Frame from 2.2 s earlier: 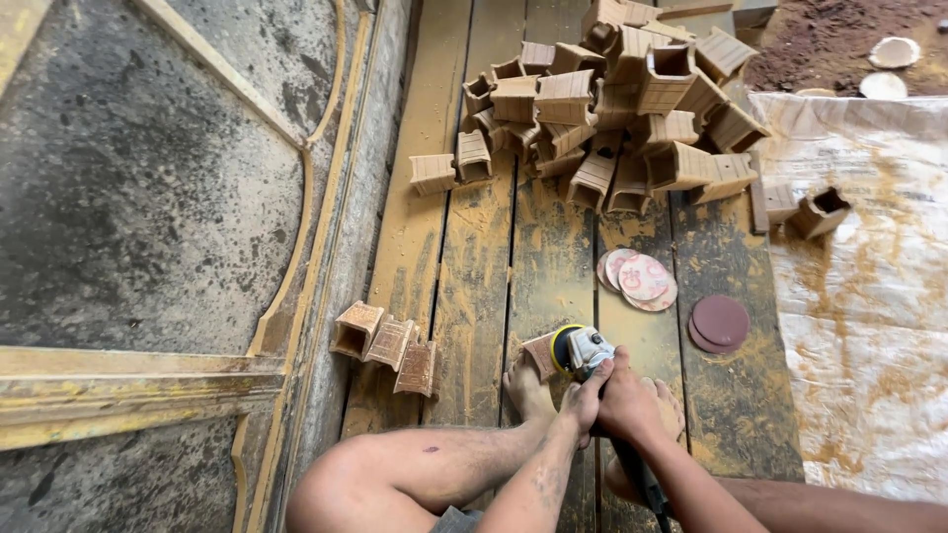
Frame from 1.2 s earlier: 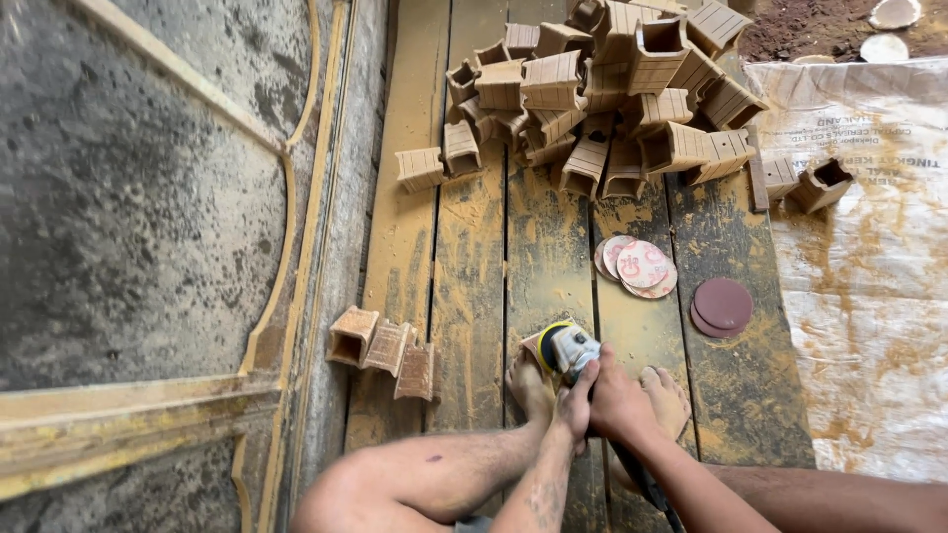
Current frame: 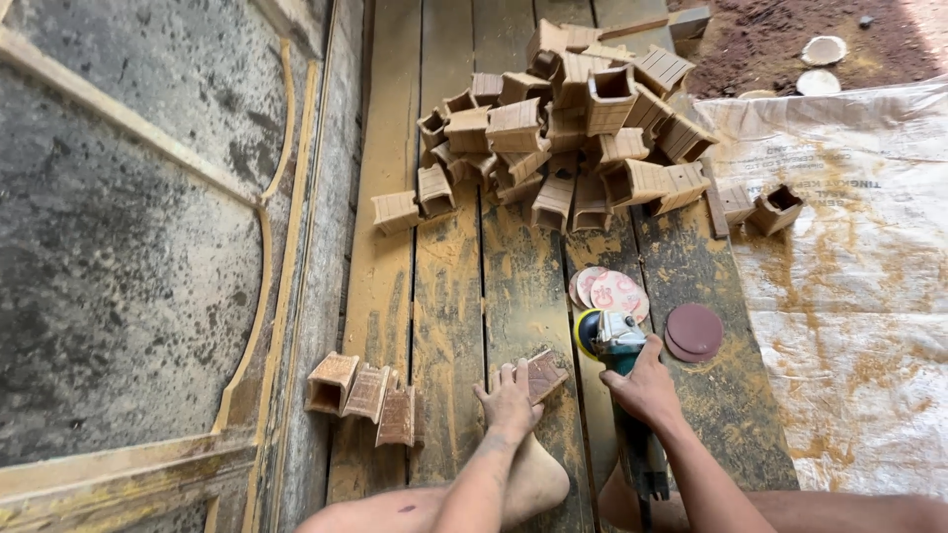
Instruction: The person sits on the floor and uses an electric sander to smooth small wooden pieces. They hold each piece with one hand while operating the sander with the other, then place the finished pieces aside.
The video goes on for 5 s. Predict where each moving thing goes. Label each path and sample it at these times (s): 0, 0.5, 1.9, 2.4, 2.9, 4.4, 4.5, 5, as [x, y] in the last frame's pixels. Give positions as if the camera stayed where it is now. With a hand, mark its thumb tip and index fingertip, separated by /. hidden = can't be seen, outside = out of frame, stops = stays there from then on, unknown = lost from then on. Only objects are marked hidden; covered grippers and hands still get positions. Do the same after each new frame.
electric angle sander with yellow pad: [619, 348] [578, 358] [555, 376] [563, 382] [574, 370] [549, 370] [578, 359] [610, 368]
hollow grooved wooden piece: [544, 375] [528, 377] [518, 380] [518, 380] [518, 380] [518, 380] [518, 380] [533, 388]
left hand: [546, 407]/[523, 359] [516, 379]/[506, 360] [569, 379]/[582, 397] [580, 383]/[589, 394] [606, 360]/[601, 388] [565, 378]/[566, 383] [566, 385]/[549, 385] [527, 382]/[529, 372]
right hand: [607, 375]/[646, 338] [573, 397]/[602, 343] [559, 415]/[576, 366] [555, 413]/[587, 373] [570, 396]/[601, 358] [547, 405]/[567, 356] [573, 391]/[601, 341] [597, 401]/[632, 363]

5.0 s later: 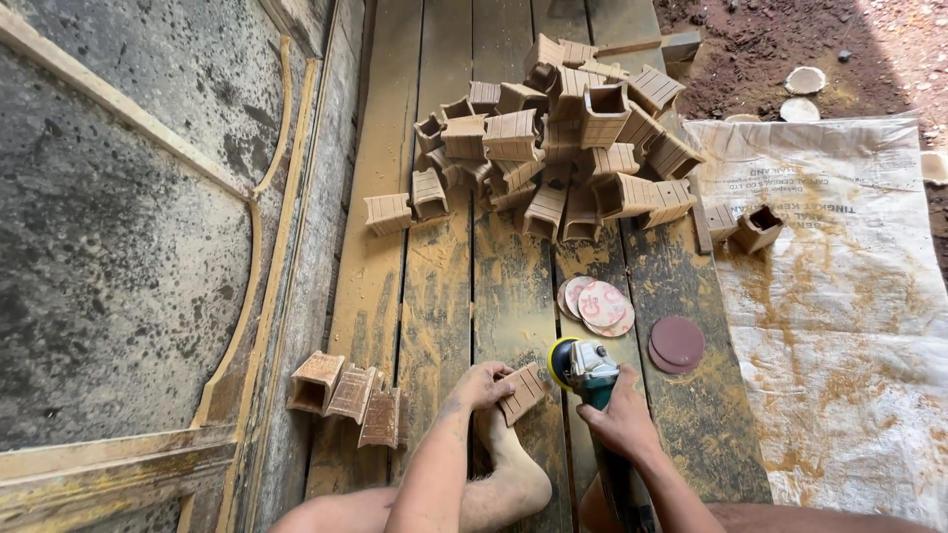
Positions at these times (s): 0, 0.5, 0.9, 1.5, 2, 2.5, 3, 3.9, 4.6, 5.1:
electric angle sander with yellow pad: [595, 376] [517, 387] [551, 373] [541, 382] [546, 399] [542, 407] [539, 401] [549, 371] [596, 369] [584, 371]
hollow grooved wooden piece: [520, 392] [510, 395] [498, 399] [498, 399] [498, 399] [498, 399] [498, 399] [498, 399] [534, 381] [525, 384]
left hand: [513, 387]/[515, 378] [535, 392]/[545, 396] [576, 370]/[578, 393] [570, 378]/[570, 400] [576, 391]/[568, 414] [576, 401]/[566, 416] [573, 408]/[562, 426] [577, 367]/[579, 390] [531, 415]/[520, 367] [514, 385]/[512, 376]
right hand: [582, 408]/[617, 372] [512, 421]/[539, 366] [545, 410]/[573, 364] [537, 416]/[562, 376] [546, 436]/[569, 392] [544, 442]/[563, 396] [541, 439]/[560, 394] [546, 408]/[571, 363] [580, 400]/[623, 363] [569, 403]/[606, 362]

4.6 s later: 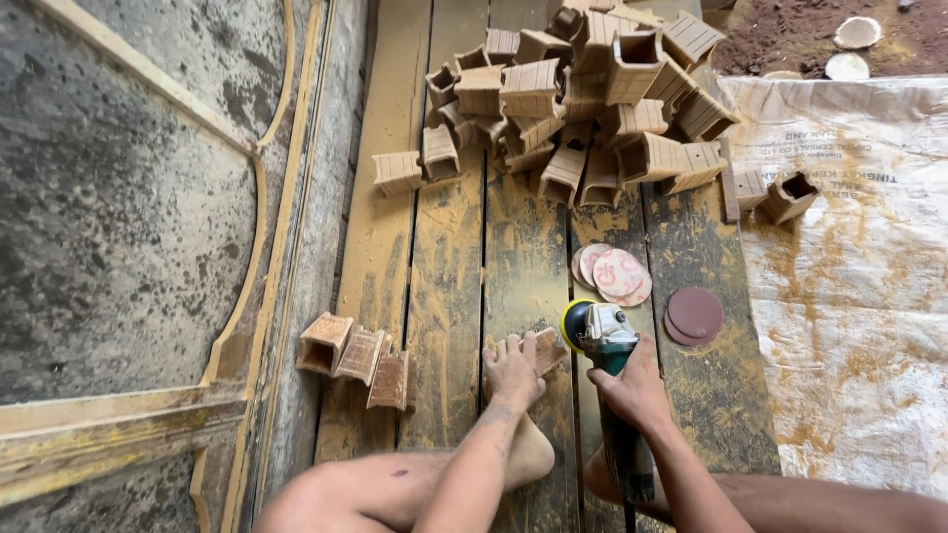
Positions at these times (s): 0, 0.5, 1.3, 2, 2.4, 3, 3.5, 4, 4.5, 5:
electric angle sander with yellow pad: [609, 341] [597, 342] [551, 363] [622, 326] [591, 330] [616, 327] [615, 333] [614, 334] [614, 320] [578, 343]
hollow grooved wooden piece: [545, 351] [536, 354] [531, 340] [527, 328] [347, 389] hidden hidden hidden hidden [341, 407]
hollow grooved wooden piece: [397, 172] [397, 172] [397, 172] [397, 172] [397, 172] [402, 155] [414, 197] [402, 201] [527, 320] [527, 350]
left hand: [538, 383]/[529, 336] [523, 353]/[521, 344] [567, 373]/[563, 363] [529, 351]/[498, 320] [381, 361]/[332, 349] [407, 188]/[387, 151] [420, 210]/[405, 191] [417, 228]/[381, 201] [524, 354]/[513, 315] [554, 376]/[546, 367]
right hand: [590, 371]/[637, 335] [579, 373]/[620, 334] [549, 398]/[577, 350] [596, 355]/[649, 326] [576, 358]/[614, 326] [595, 350]/[641, 326] [607, 346]/[630, 327] [594, 349]/[641, 330] [598, 348]/[642, 320] [568, 375]/[600, 334]

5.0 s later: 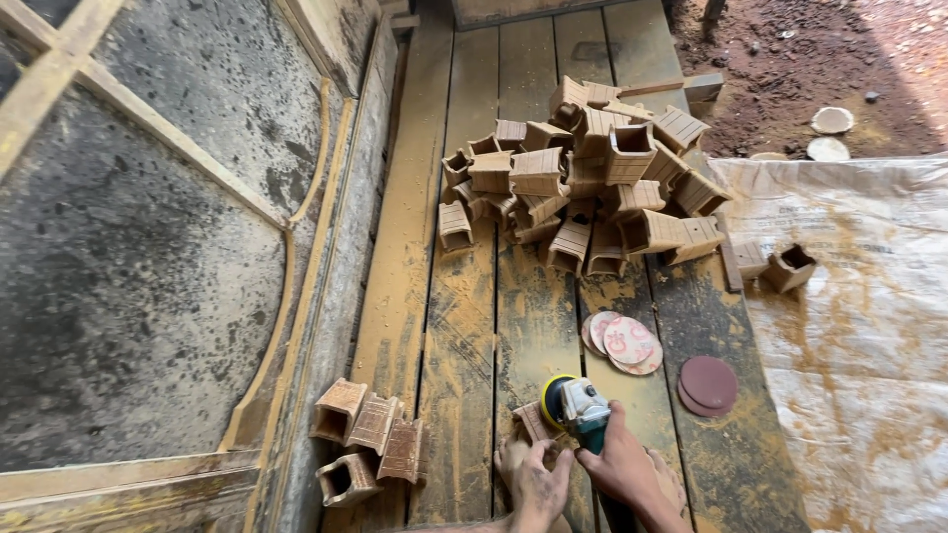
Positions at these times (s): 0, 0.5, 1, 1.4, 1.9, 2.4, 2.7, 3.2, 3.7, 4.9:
electric angle sander with yellow pad: [587, 416] [578, 413] [570, 422] [575, 430] [560, 437] [561, 421] [578, 402] [591, 411] [617, 412] [583, 413]
left hand: [563, 451]/[555, 442] [594, 412]/[601, 423] [592, 431]/[598, 439] [595, 440]/[598, 441] [579, 442]/[585, 443] [580, 424]/[584, 432] [591, 404]/[603, 415] [590, 431]/[579, 438] [543, 421]/[548, 400] [597, 411]/[602, 432]
right hand: [577, 451]/[608, 407] [571, 439]/[605, 395] [575, 460]/[602, 409] [572, 465]/[606, 418] [558, 470]/[584, 425] [559, 452]/[591, 404] [573, 432]/[606, 387] [594, 454]/[616, 404] [607, 443]/[644, 402] [573, 443]/[608, 399]

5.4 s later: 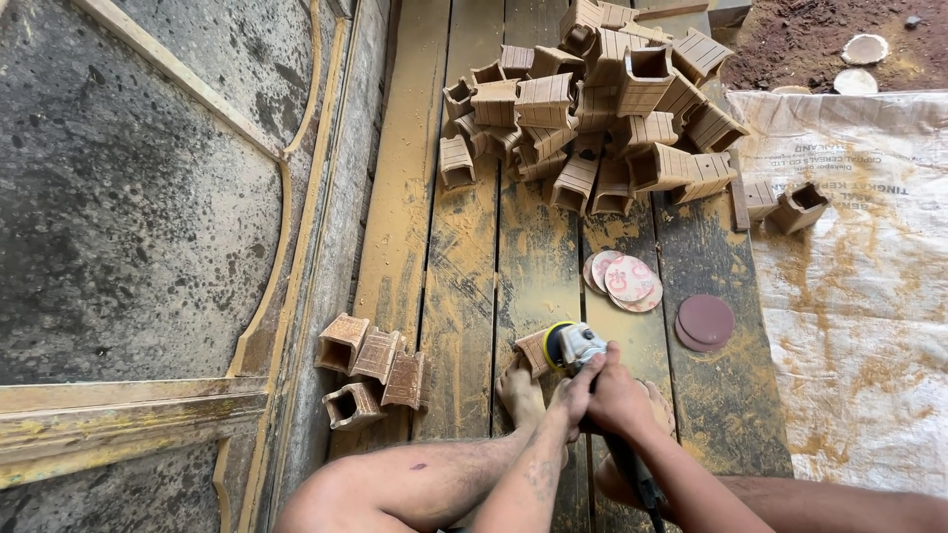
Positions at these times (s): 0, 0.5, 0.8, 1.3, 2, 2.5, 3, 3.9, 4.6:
electric angle sander with yellow pad: [581, 352] [583, 353] [562, 364] [647, 354] [627, 344] [560, 346] [567, 350] [566, 365] [599, 346]
hollow grooved wooden piece: [533, 352] [533, 352] [533, 352] [556, 349] [558, 351] [552, 347] [544, 342] stops
left hand: [598, 354]/[601, 377] [601, 358]/[604, 366] [579, 366]/[580, 372] [563, 371]/[543, 330] [553, 337]/[552, 339] [584, 345]/[569, 351] [583, 331]/[558, 361] [589, 372]/[567, 357] [614, 350]/[613, 358]
right hand: [570, 382]/[607, 343] [572, 384]/[603, 355] [555, 399]/[588, 353] [630, 371]/[674, 342] [611, 370]/[654, 337] [552, 380]/[585, 344] [566, 369]/[594, 350] [560, 396]/[588, 367] [585, 371]/[622, 342]

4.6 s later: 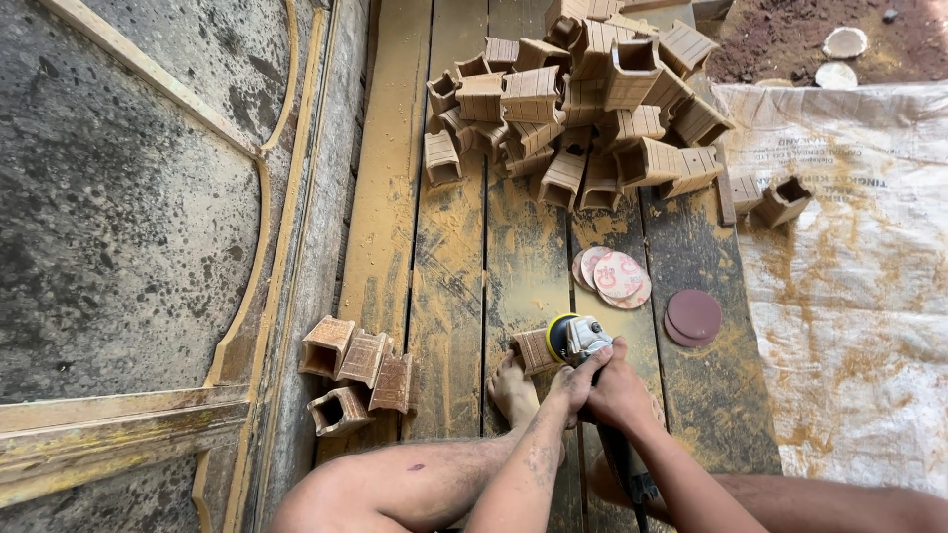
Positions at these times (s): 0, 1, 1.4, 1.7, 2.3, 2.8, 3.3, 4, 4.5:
electric angle sander with yellow pad: [588, 345] [633, 315] [585, 333] [551, 335] [583, 344] [585, 352] [593, 351] [585, 339] [640, 330]
hollow grooved wooden piece: [536, 349] [552, 353] [540, 341] [538, 342] [535, 345] [535, 345] [535, 345] [535, 345] [556, 342]
left hand: [603, 349]/[602, 356] [543, 349]/[542, 335] [549, 340]/[520, 343] [580, 322]/[559, 361] [611, 338]/[591, 369] [625, 354]/[594, 382] [624, 349]/[596, 377] [615, 338]/[601, 362] [560, 364]/[547, 321]
right hand: [575, 372]/[611, 341] [611, 342]/[658, 314] [577, 362]/[606, 322] [546, 371]/[573, 340] [579, 376]/[604, 343] [584, 379]/[607, 356] [586, 370]/[609, 353] [573, 370]/[614, 334] [616, 351]/[663, 330]

